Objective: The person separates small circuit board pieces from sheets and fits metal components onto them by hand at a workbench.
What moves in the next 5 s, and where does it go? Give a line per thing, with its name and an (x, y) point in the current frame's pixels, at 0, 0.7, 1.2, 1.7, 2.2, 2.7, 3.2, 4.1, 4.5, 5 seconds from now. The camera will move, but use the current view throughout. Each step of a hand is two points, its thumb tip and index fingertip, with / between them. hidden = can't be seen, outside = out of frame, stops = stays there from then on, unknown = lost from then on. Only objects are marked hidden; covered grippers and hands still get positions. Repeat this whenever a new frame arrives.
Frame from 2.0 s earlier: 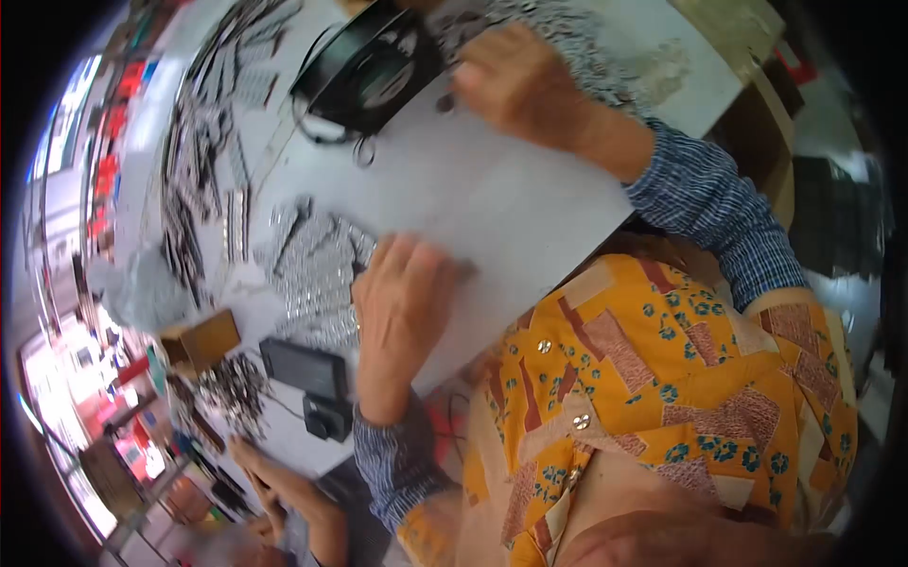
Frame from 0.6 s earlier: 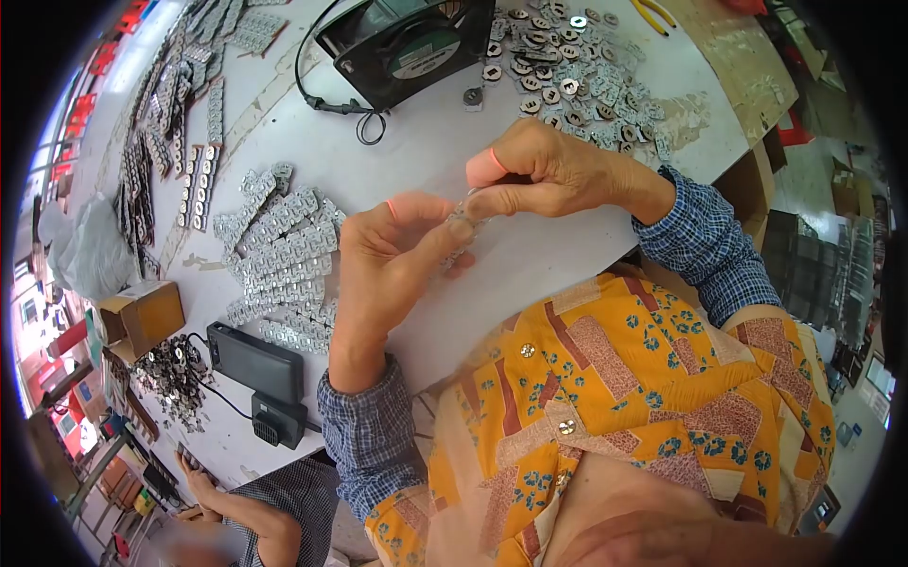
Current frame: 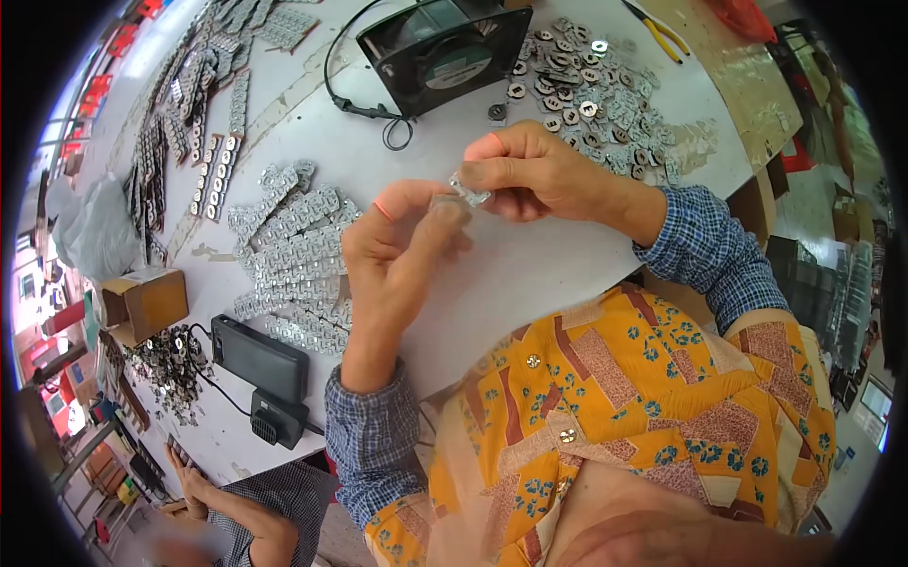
silver circuit board strip: (454, 203) (455, 181) (459, 175) (461, 196) (465, 205) (456, 188) (461, 178) (478, 190) (493, 209) (490, 215)
left hand: (453, 205)/(455, 197) (436, 194)/(431, 168) (446, 194)/(450, 161) (464, 206)/(458, 185) (470, 212)/(461, 197) (451, 199)/(450, 188) (447, 198)/(441, 180) (470, 213)/(473, 186) (485, 216)/(486, 195) (491, 217)/(492, 195)
right hand: (467, 173)/(481, 206) (467, 169)/(487, 191) (472, 175)/(486, 168) (484, 173)/(505, 190) (480, 193)/(502, 203) (472, 159)/(491, 190) (475, 169)/(496, 193) (502, 190)/(499, 192) (511, 204)/(529, 211) (514, 204)/(526, 216)

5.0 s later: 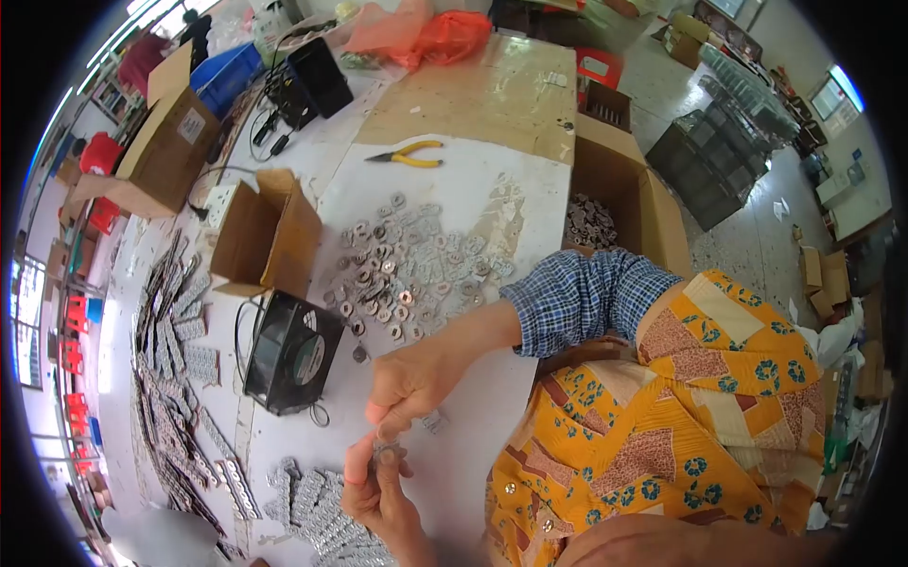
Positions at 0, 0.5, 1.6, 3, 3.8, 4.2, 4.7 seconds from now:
silver circuit board strip: (386, 449) (381, 443) (366, 440) (374, 463) (361, 442) (362, 443) (352, 443)
left hand: (388, 450)/(381, 434) (388, 447)/(379, 434) (370, 449)/(352, 445) (366, 464)/(367, 455) (365, 452)/(346, 445) (367, 453)/(350, 448) (361, 451)/(339, 445)
right hand: (389, 438)/(411, 427) (386, 441)/(394, 428) (361, 435)/(389, 432) (367, 438)/(394, 445) (358, 432)/(382, 435) (359, 432)/(382, 435) (351, 417)/(378, 420)

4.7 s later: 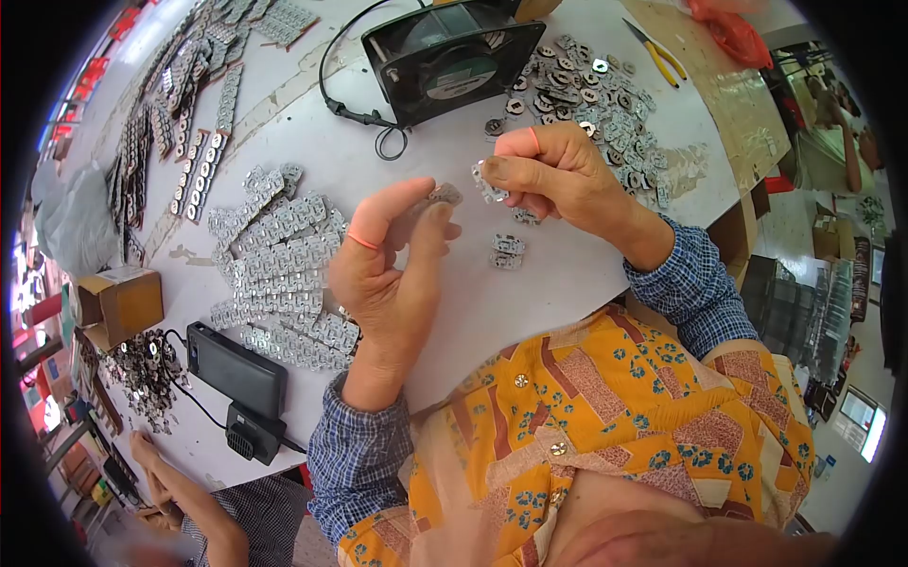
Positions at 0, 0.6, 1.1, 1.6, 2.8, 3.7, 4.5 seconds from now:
silver circuit board strip: (443, 196) (478, 201) (471, 235) (532, 240) (493, 214) stops
small circuit board piece: (490, 180) hidden hidden hidden (554, 222) stops
left hand: (442, 214)/(426, 185) (461, 222)/(456, 203) (460, 247)/(455, 224) (527, 255)/(526, 250) (481, 226)/(479, 215) stops
right hand: (488, 166)/(501, 198) (485, 189)/(498, 218) (521, 226)/(528, 244) (524, 198)/(531, 208) (805, 202)/(793, 196) (876, 391)/(874, 358) (872, 391)/(865, 361)

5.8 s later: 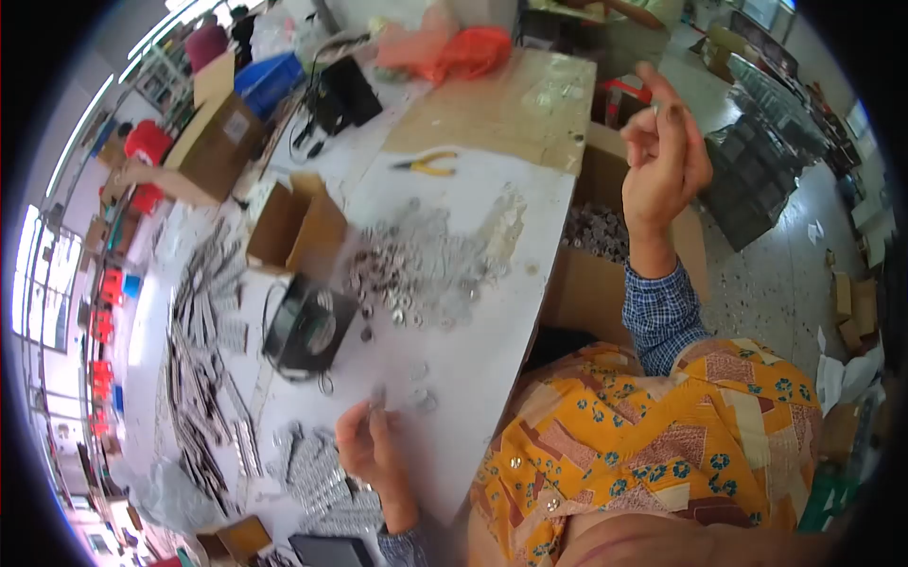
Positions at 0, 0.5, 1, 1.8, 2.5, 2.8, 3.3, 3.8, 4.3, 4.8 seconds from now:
silver circuit board strip: (377, 398) (355, 411) (336, 419) (368, 405) (394, 414) (399, 418) (403, 416) (391, 403) (393, 399) (400, 399)
left hand: (379, 409)/(370, 403) (357, 416)/(348, 410) (335, 426)/(328, 420) (368, 411)/(358, 403) (392, 418)/(387, 407) (398, 418)/(393, 407) (393, 417)/(395, 407) (386, 414)/(372, 404) (390, 410)/(378, 405) (392, 405)/(380, 390)
right hand: (674, 108)/(639, 109) (422, 398)/(431, 405) (404, 400)/(411, 387) (387, 353)/(399, 342) (411, 415)/(432, 410) (410, 419)/(429, 408) (411, 405)/(422, 415) (392, 391)/(407, 403) (394, 393)/(411, 406) (423, 385)/(420, 378)

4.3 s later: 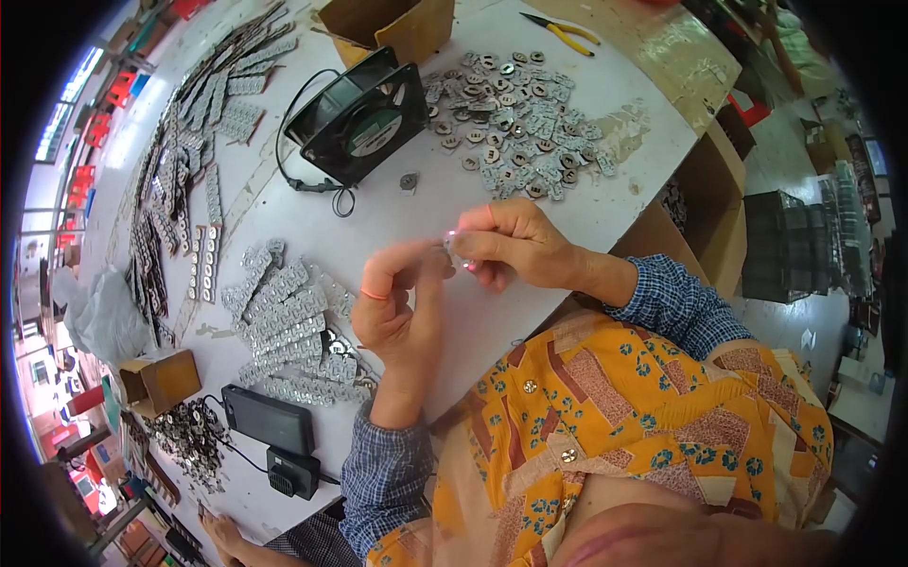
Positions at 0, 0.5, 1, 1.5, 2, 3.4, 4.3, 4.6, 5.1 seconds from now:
silver circuit board strip: (451, 247) (455, 252) (458, 257) (463, 263) (455, 257) (449, 250) hidden hidden hidden
left hand: (439, 260)/(430, 247) (443, 255)/(437, 229) (453, 260)/(445, 243) (444, 264)/(445, 243) (433, 261)/(418, 234) (448, 273)/(422, 240) (389, 266)/(360, 241) (283, 331)/(270, 308) (300, 309)/(298, 280)
right hand: (458, 240)/(468, 266) (488, 246)/(489, 235) (477, 264)/(491, 255) (475, 254)/(488, 279) (466, 242)/(468, 266) (454, 237)/(477, 270) (465, 283)/(476, 305) (394, 242)/(401, 226) (428, 229)/(441, 221)

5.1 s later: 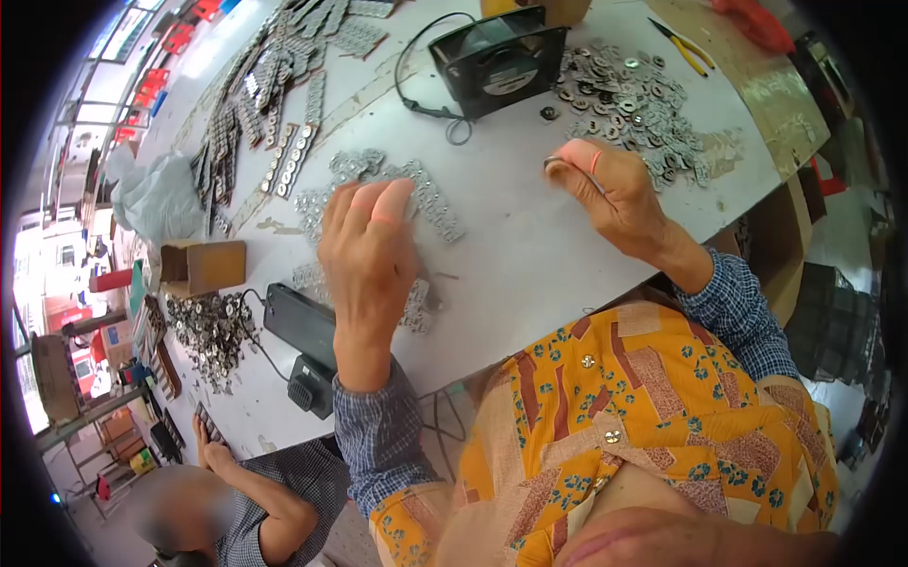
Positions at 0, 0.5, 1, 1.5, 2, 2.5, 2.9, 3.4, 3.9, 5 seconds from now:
silver circuit board strip: (414, 234) (552, 192) (556, 208) (562, 243) (563, 248) (576, 258) (562, 214) (566, 208) (556, 193) (538, 200)
left hand: (397, 214)/(410, 181) (537, 215)/(552, 147) (536, 226)/(555, 159) (571, 263)/(567, 190) (575, 242)/(563, 245) (580, 254)/(568, 257) (558, 207)/(562, 208) (551, 211)/(554, 197) (534, 191)/(537, 178) (529, 208)/(532, 201)
right hand: (553, 173)/(562, 171) (595, 181)/(590, 213) (577, 198)/(574, 223) (577, 230)/(589, 251) (583, 235)/(602, 238) (599, 241)/(597, 271) (588, 198)/(586, 227) (586, 206)/(591, 221) (581, 195)/(583, 196) (577, 191)/(596, 208)

